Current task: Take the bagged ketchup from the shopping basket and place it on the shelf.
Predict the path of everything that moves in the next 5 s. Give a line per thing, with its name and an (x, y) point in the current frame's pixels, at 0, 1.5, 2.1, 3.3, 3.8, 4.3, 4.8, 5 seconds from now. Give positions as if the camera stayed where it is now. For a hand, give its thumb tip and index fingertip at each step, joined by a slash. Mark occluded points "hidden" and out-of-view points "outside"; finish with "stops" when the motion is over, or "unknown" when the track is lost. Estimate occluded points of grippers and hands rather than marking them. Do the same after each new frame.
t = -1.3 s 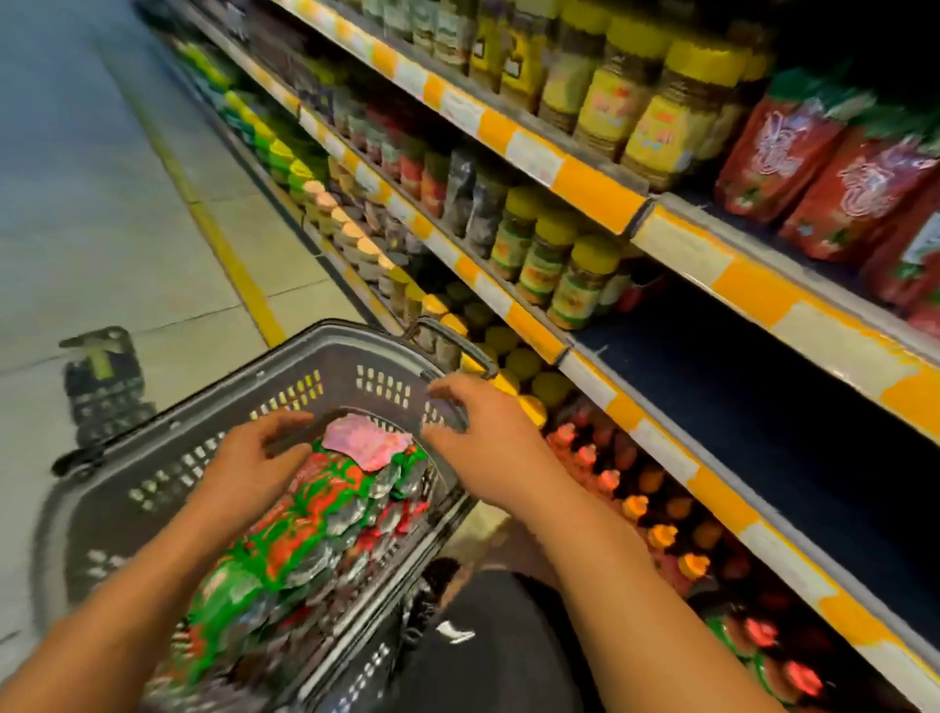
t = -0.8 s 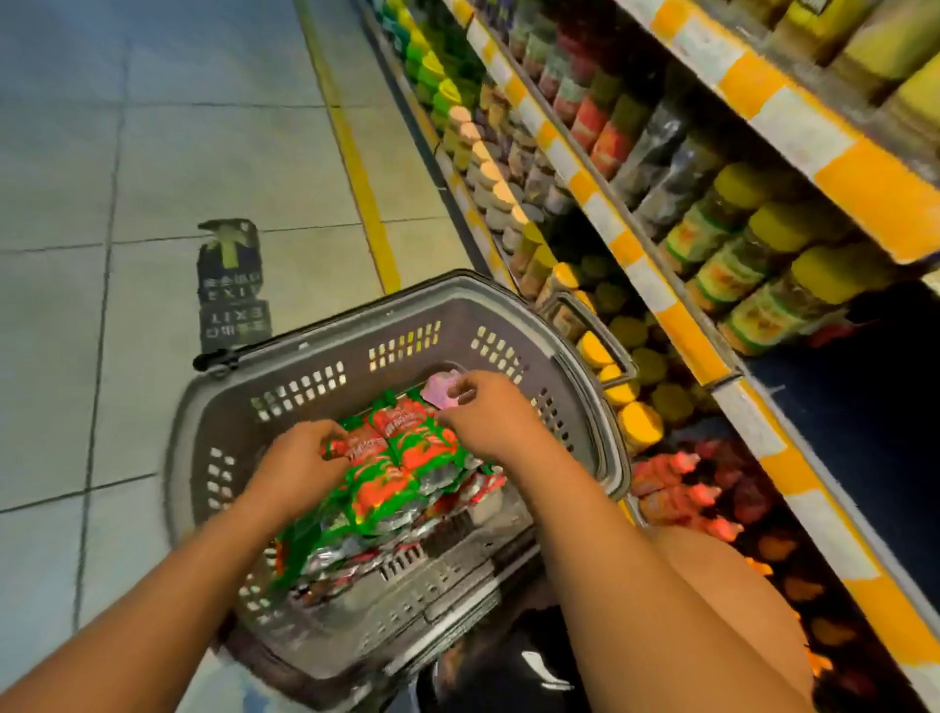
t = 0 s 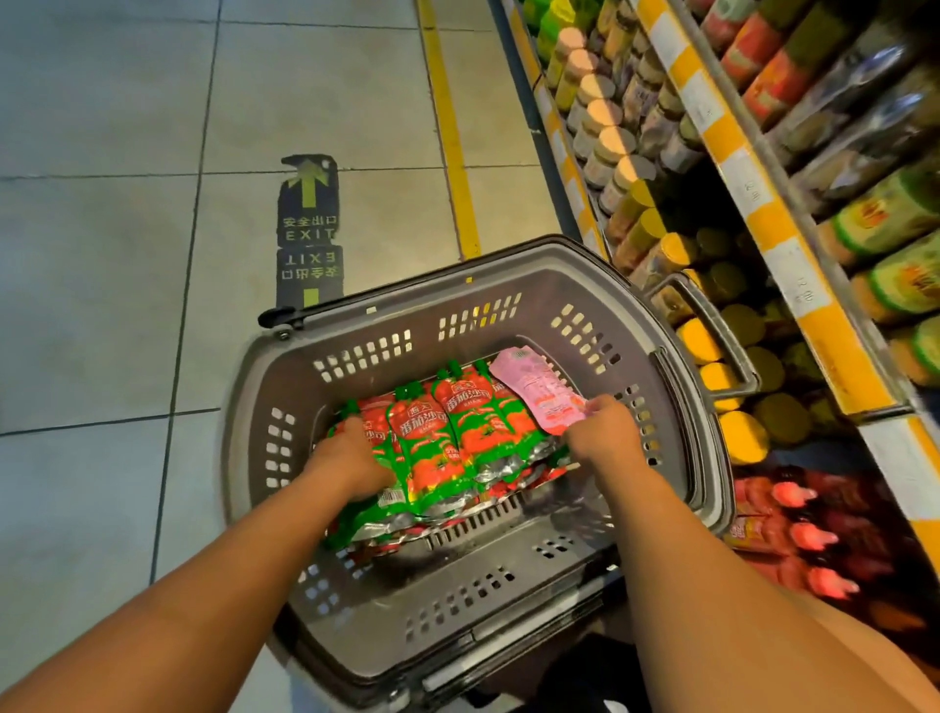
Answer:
pink ketchup pouch: (538, 390) (568, 394) (609, 416) outside outside outside outside outside
green and red ketchup pouch: (366, 490) (362, 463) (441, 431) outside outside outside outside outside
left hand: (393, 480)/(359, 431) (372, 468)/(359, 446) (451, 449)/(438, 411) outside outside outside outside outside
right hand: (575, 431)/(583, 415) (625, 397)/(627, 392) (689, 449)/(690, 437) unknown

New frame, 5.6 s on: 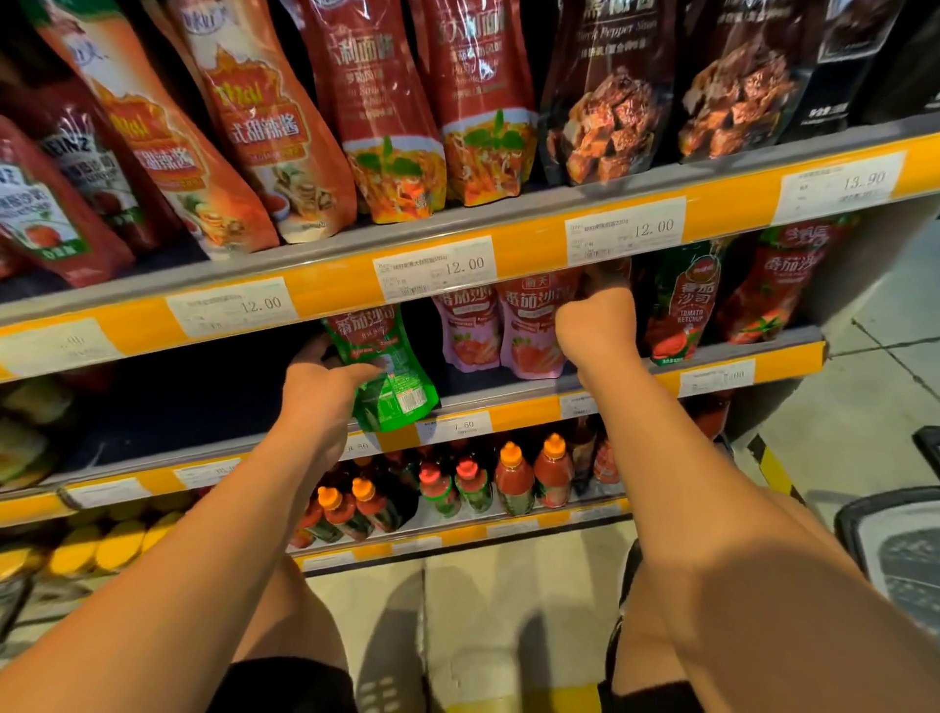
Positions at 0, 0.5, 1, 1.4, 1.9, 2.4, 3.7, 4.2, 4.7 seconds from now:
green and red ketchup pouch: (380, 365) (375, 361) (309, 369) (339, 360) (330, 352) (341, 335) hidden (299, 332) (299, 332)
left hand: (382, 370)/(365, 343) (384, 364)/(369, 356) (364, 363)/(325, 360) (328, 380)/(325, 361) (328, 443)/(330, 406) (322, 432)/(328, 406) (318, 429)/(322, 403) (287, 423)/(287, 403) outside
right hand: (577, 320)/(566, 308) (514, 358)/(504, 347) (360, 422)/(369, 367) (375, 375)/(385, 366) (367, 367)/(381, 342) (372, 342)/(394, 305) unknown

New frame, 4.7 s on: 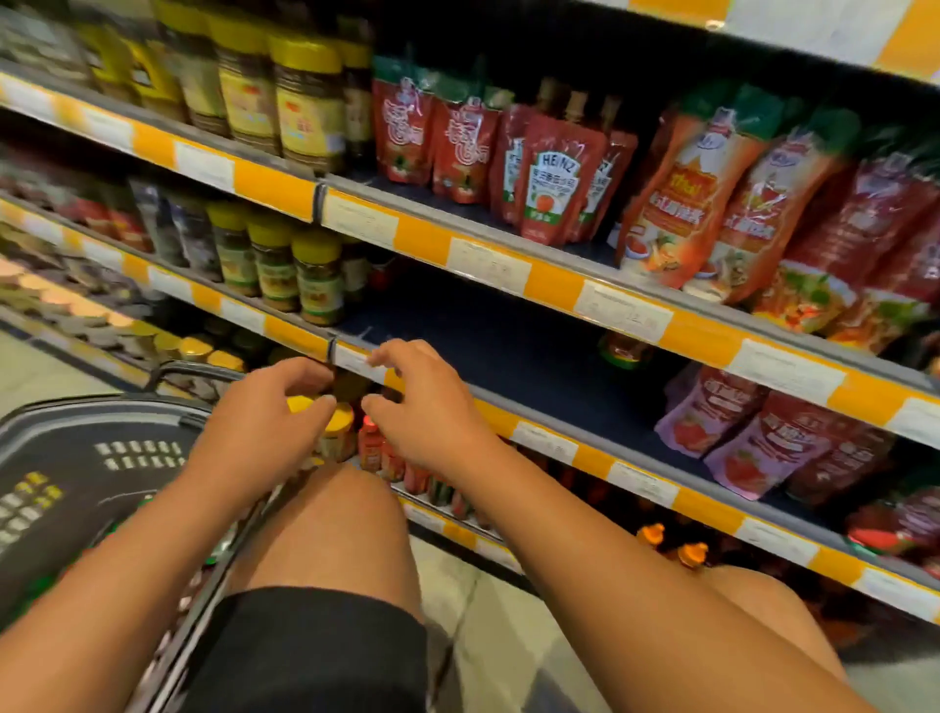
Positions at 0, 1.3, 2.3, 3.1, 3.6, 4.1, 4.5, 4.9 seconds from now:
green and red ketchup pouch: hidden (31, 685) (12, 680) (34, 668) (10, 657) (30, 527) (165, 429) (360, 400)
green and red ketchup pouch: hidden (52, 609) (50, 611) (58, 595) (48, 576) (127, 461) (292, 397) (539, 415)
left hand: (332, 400)/(336, 381) (45, 702)/outside (43, 677)/(33, 684) (63, 667)/(47, 657) (18, 650)/(20, 646) (42, 543)/(43, 535) (153, 437)/(158, 435) (363, 384)/(376, 401)
right hand: (369, 392)/(369, 358) (103, 612)/(118, 571) (68, 646)/(113, 609) (48, 619)/(90, 613) (70, 565)/(75, 568) (142, 499)/(153, 481) (283, 453)/(275, 406) (537, 418)/(522, 422)

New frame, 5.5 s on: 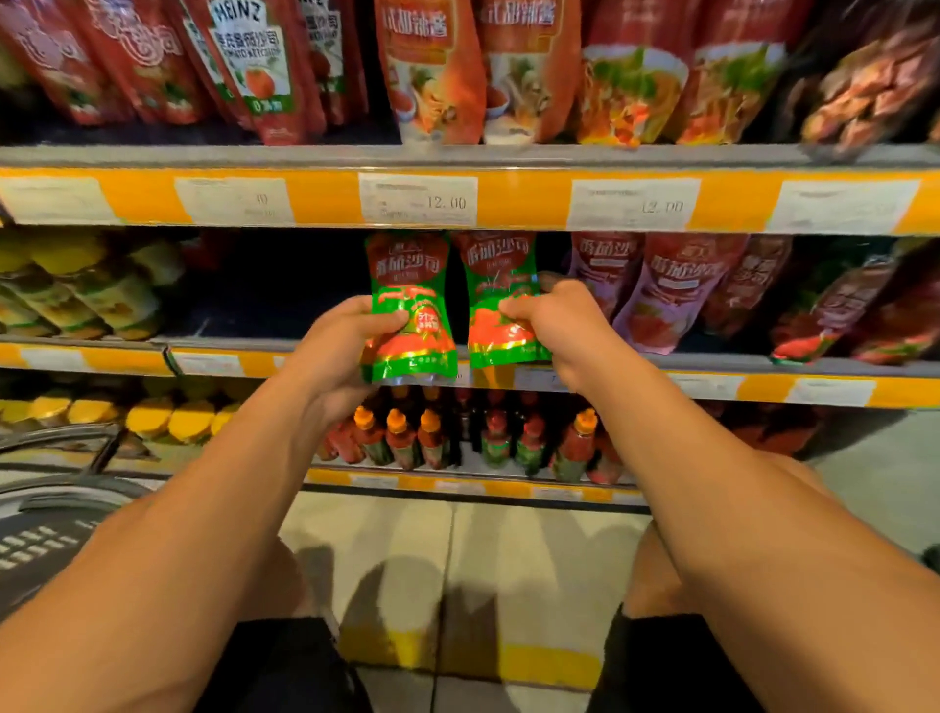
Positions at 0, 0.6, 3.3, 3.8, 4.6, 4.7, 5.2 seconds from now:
green and red ketchup pouch: (410, 306) (428, 281) (453, 256) (449, 257) (449, 257) (449, 257) hidden
green and red ketchup pouch: (502, 297) (506, 278) (517, 254) (512, 257) (512, 257) (512, 257) hidden
left hand: (409, 322)/(408, 310) (428, 301)/(412, 274) (434, 273)/(409, 243) (370, 347)/(373, 323) outside outside outside
right hand: (491, 309)/(510, 306) (497, 282)/(509, 255) (493, 296)/(500, 279) (415, 333)/(413, 305) outside outside outside

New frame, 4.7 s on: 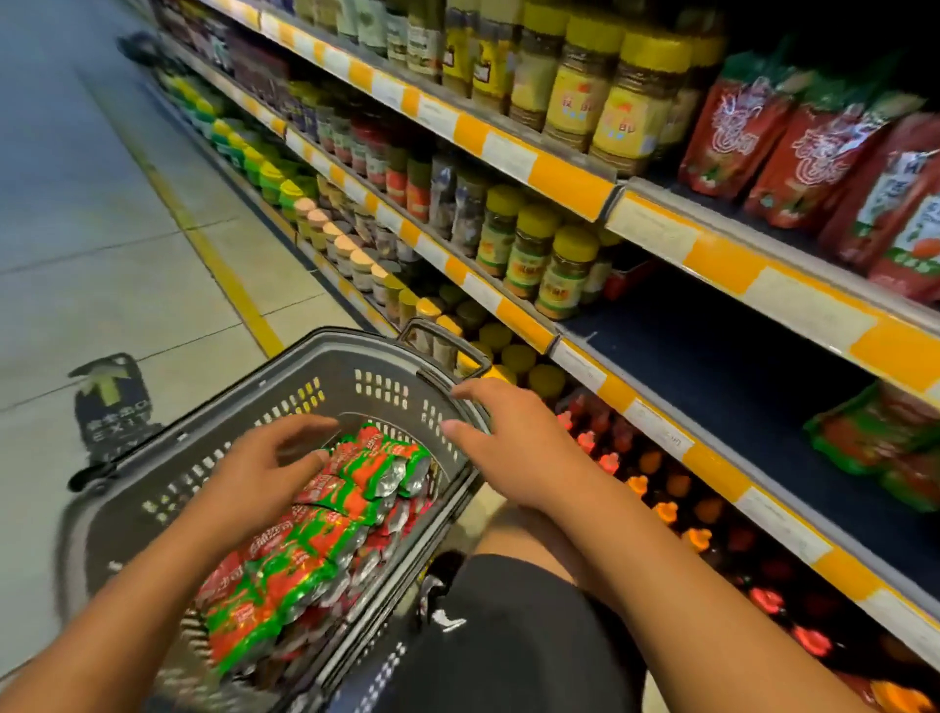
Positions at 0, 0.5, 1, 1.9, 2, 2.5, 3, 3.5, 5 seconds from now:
green and red ketchup pouch: (235, 617) (235, 617) (240, 622) (238, 611) (238, 606) (239, 593) (236, 592) (258, 539) (708, 440)
green and red ketchup pouch: (370, 468) (356, 457) (342, 448) (358, 451) (356, 451) (344, 463) (342, 468) (360, 454) (865, 538)
left hand: (329, 460)/(343, 430) (263, 545)/(255, 540) (253, 562)/(244, 571) (237, 596)/(226, 604) (237, 593)/(230, 598) (240, 573)/(226, 588) (236, 564)/(231, 575) (260, 510)/(250, 524) (694, 436)/(695, 401)
right hand: (441, 417)/(450, 381) (261, 451)/(292, 434) (371, 477)/(372, 472) (366, 473)/(384, 451) (368, 475)/(385, 455) (361, 487)/(379, 461) (356, 487)/(359, 488) (371, 466)/(379, 470) (845, 550)/(830, 520)

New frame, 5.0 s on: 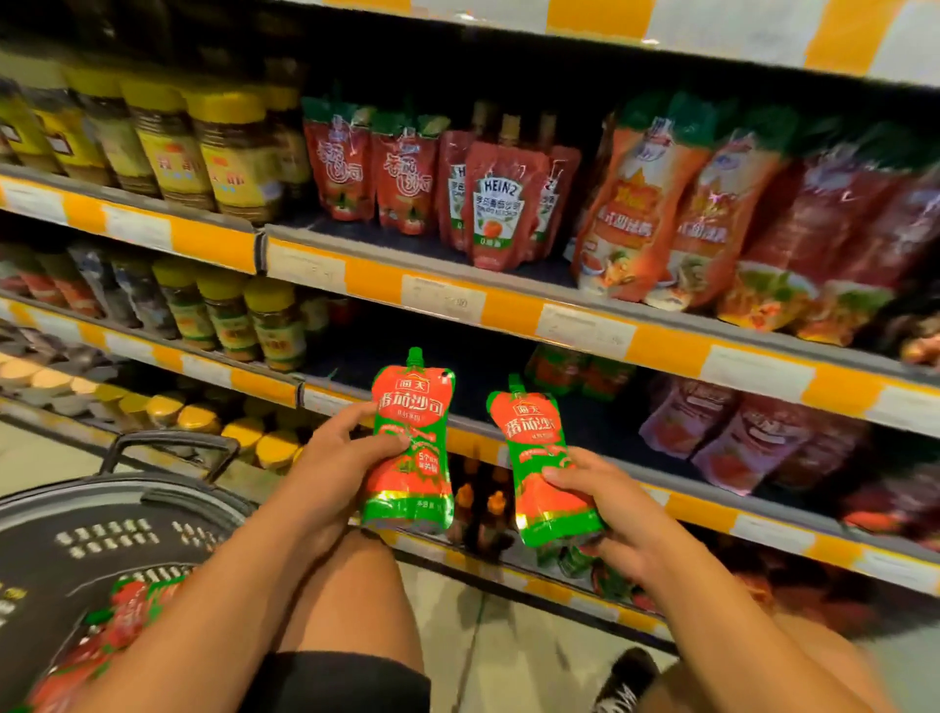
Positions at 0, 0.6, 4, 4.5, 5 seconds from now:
green and red ketchup pouch: (410, 445) (538, 407) (575, 380) (586, 382) (586, 382)
green and red ketchup pouch: (540, 466) (632, 420) (628, 387) stops
left hand: (409, 443)/(402, 411) (533, 397)/(527, 392) (557, 384)/(544, 366) (516, 427)/(517, 396) (203, 541)/(206, 496)
right hand: (540, 479)/(533, 457) (604, 410)/(629, 412) (602, 418)/(615, 428) (526, 434)/(539, 395) (431, 464)/(432, 414)

